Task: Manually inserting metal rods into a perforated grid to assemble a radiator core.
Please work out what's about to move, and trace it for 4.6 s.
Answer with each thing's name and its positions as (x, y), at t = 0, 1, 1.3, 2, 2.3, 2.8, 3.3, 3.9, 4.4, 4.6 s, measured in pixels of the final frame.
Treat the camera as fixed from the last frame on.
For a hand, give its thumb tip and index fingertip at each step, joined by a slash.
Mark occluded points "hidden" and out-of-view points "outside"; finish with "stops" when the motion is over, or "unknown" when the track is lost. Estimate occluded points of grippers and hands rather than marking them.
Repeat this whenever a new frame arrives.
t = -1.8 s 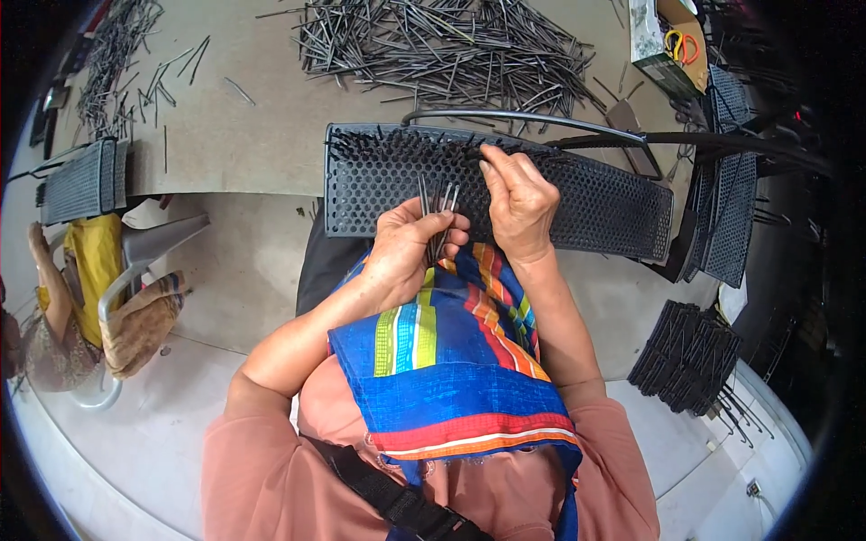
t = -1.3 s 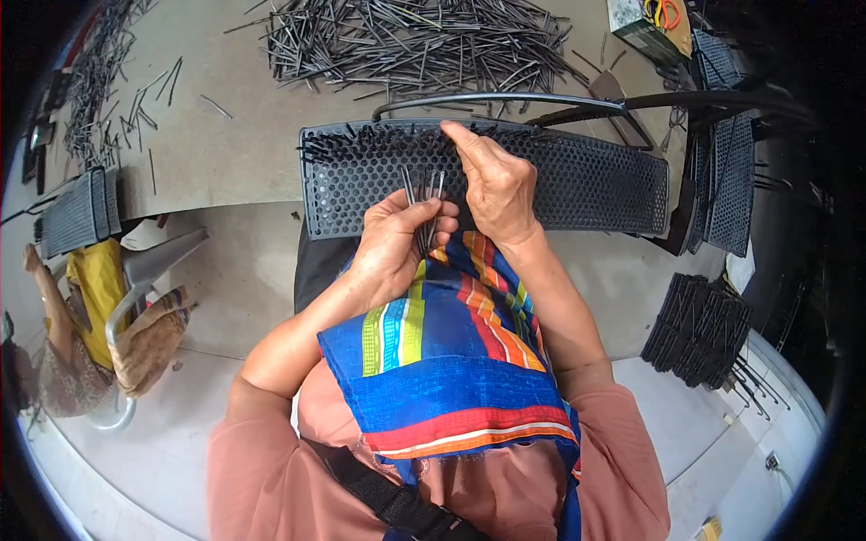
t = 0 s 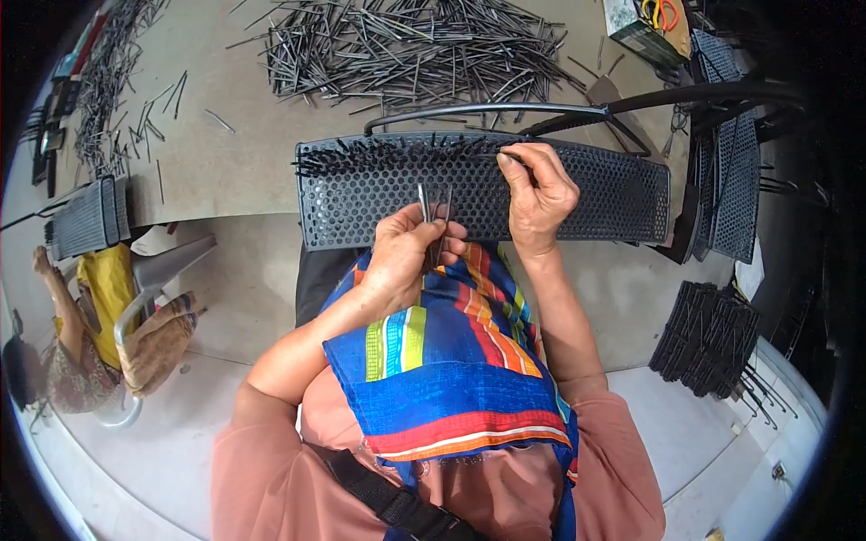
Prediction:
small bunch of thin dark rods: (434, 216) (440, 216) (445, 210) (452, 206) (457, 206) (478, 215) (463, 199) stops
left hand: (441, 220)/(450, 213) (448, 217)/(456, 212) (454, 212)/(464, 207) (460, 215)/(469, 207) (461, 211)/(469, 204) (480, 220)/(494, 222) (466, 210)/(482, 215) stops
right hand: (502, 156)/(508, 150) (481, 146)/(480, 134) (485, 174)/(483, 158) (513, 146)/(520, 138) (498, 168)/(496, 148) (486, 197)/(486, 193) (534, 148)/(530, 142) (512, 152)/(511, 145) stops

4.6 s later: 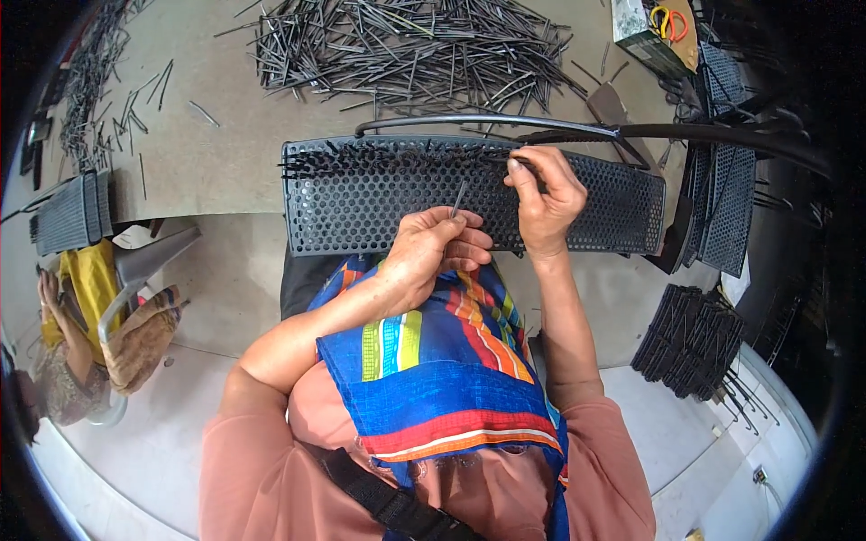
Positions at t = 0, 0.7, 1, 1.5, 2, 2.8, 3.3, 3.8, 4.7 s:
small bunch of thin dark rods: (457, 204) (459, 199) (484, 211) (532, 156) hidden hidden hidden hidden hidden
large bundle of thin dark rods: hidden hidden hidden hidden hidden (455, 10) (430, 32) (418, 42) outside
left hand: (460, 218)/(476, 222) (462, 216)/(480, 219) (486, 221)/(500, 227) (487, 215)/(476, 175) (476, 230)/(484, 201) (468, 66)/(506, 8) (461, 44)/(465, 14) (433, 50)/(452, 30) outside
right hand: (517, 160)/(516, 153) (500, 159)/(497, 146) (495, 197)/(496, 180) (541, 157)/(548, 155) (515, 180)/(525, 161) (504, 197)/(511, 179) (500, 197)/(507, 180) (500, 195)/(508, 178) (424, 142)/(443, 100)

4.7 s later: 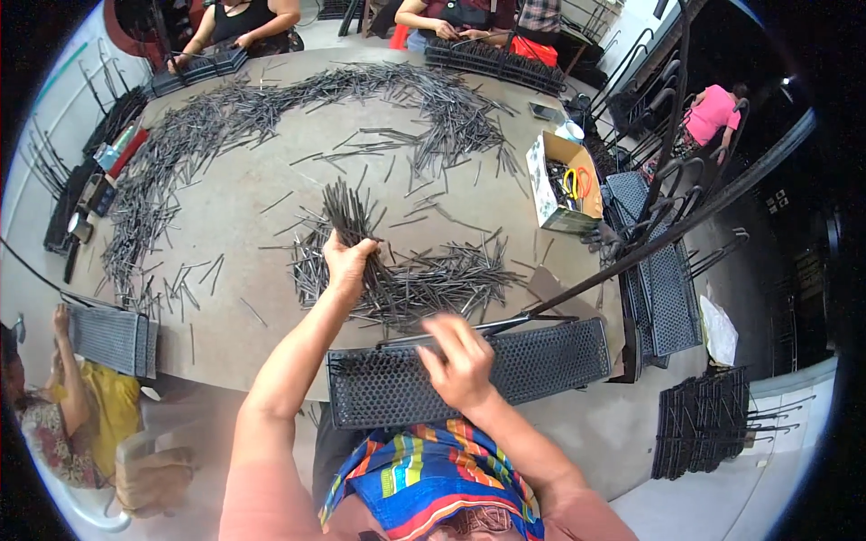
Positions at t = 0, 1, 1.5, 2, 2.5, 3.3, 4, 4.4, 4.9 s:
large bundle of thin dark rods: (356, 237) (349, 233) (366, 239) (365, 263) (351, 286) (287, 283) (272, 312) (344, 420) (368, 440)
left hand: (376, 239)/(366, 229) (370, 231)/(364, 235) (391, 245)/(370, 232) (372, 251)/(373, 248) (363, 307)/(362, 296) (282, 260)/(285, 262) (291, 316)/(288, 311) (361, 447)/(367, 422) (389, 450)/(388, 438)
right hand: (424, 349)/(434, 324) (373, 283)/(378, 266) (390, 246)/(372, 253) (404, 252)/(384, 258) (367, 238)/(357, 241) (309, 328)/(307, 323) (351, 325)/(352, 306) (324, 395)/(319, 357) (388, 426)/(384, 417)

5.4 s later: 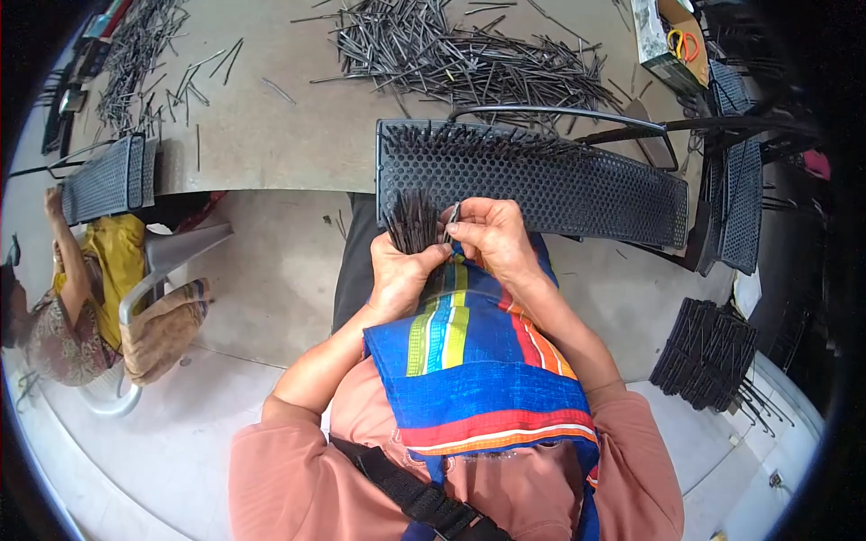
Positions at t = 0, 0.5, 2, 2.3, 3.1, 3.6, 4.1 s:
large bundle of thin dark rods: (414, 233) (373, 222) (381, 234) stops
few thin dark rods: (452, 222) (453, 241) (411, 149) (410, 149) (403, 147) (397, 141) (407, 144)
left hand: (449, 247)/(447, 228) (410, 239)/(409, 231) (408, 242)/(407, 235) (409, 247)/(406, 236) (414, 246)/(409, 235) (406, 240)/(401, 228) (409, 239)/(404, 228)
right hand: (448, 229)/(444, 224) (446, 248)/(440, 215) (427, 147)/(426, 140) (430, 146)/(426, 141) (416, 146)/(413, 138) (409, 143)/(405, 134) (417, 155)/(416, 146)

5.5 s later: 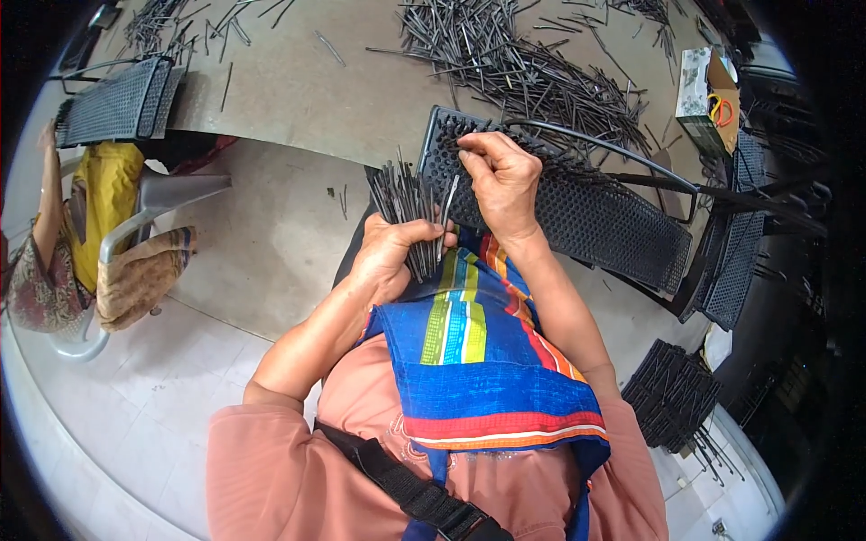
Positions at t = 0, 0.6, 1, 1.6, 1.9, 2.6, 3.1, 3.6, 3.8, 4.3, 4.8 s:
large bundle of thin dark rods: (413, 218) (412, 218) (412, 217) (421, 218) (424, 253) (429, 234) (429, 227) (423, 227) (432, 226) stops
few thin dark rods: (459, 145) (443, 134) (453, 134) hidden hidden hidden hidden hidden hidden hidden hidden
thin dark rod: hidden hidden hidden (453, 214) (484, 151) (481, 141) (469, 141) hidden hidden hidden hidden
pair of thin dark rods: hidden hidden hidden hidden hidden hidden hidden (473, 220) (468, 213) (478, 223) (508, 153)
left hand: (439, 231)/(437, 215) (438, 229)/(439, 214) (440, 228)/(437, 213) (449, 230)/(447, 214) (447, 267)/(448, 257) (452, 252)/(454, 236) (452, 243)/(455, 226) (455, 242)/(452, 227) (459, 239)/(455, 227) (465, 248)/(464, 237) (461, 240)/(461, 232)
right hand: (468, 150)/(463, 140) (463, 143)/(457, 132) (464, 137)/(465, 130) (450, 198)/(452, 196) (499, 144)/(504, 141) (490, 141)/(497, 139) (478, 146)/(481, 139) (468, 195)/(471, 190) (470, 190)/(475, 176) (483, 199)/(483, 193) (524, 147)/(522, 142)

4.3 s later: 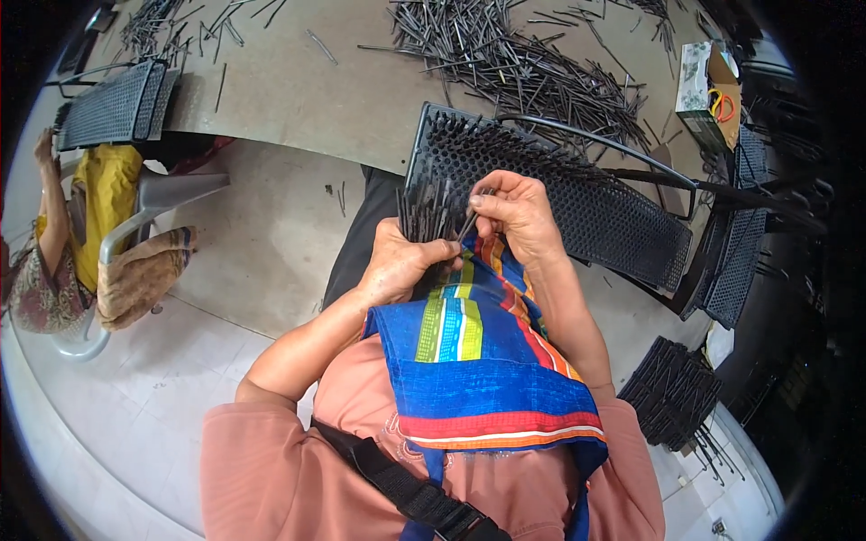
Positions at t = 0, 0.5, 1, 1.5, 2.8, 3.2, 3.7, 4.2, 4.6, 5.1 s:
pair of thin dark rods: (470, 220) (499, 150) (494, 151) (487, 153) hidden hidden hidden hidden hidden hidden
thin dark rod: hidden hidden hidden hidden (469, 215) (509, 181) (506, 159) (500, 153) hidden hidden
thin dark rod: hidden hidden hidden hidden hidden hidden hidden hidden (471, 222) (528, 185)
left hand: (456, 246)/(456, 235) (452, 238)/(452, 230) (450, 242)/(453, 233) (452, 244)/(454, 236) (461, 240)/(464, 227) (450, 235)/(451, 228) (467, 234)/(466, 229) stops
right hand: (474, 197)/(475, 190) (515, 143)/(513, 137) (511, 144)/(511, 138) (496, 156)/(497, 148) (469, 205)/(471, 209) (528, 171)/(527, 166) (519, 159)/(522, 153) (507, 160)/(509, 152) (472, 213)/(472, 212) (545, 173)/(545, 169)

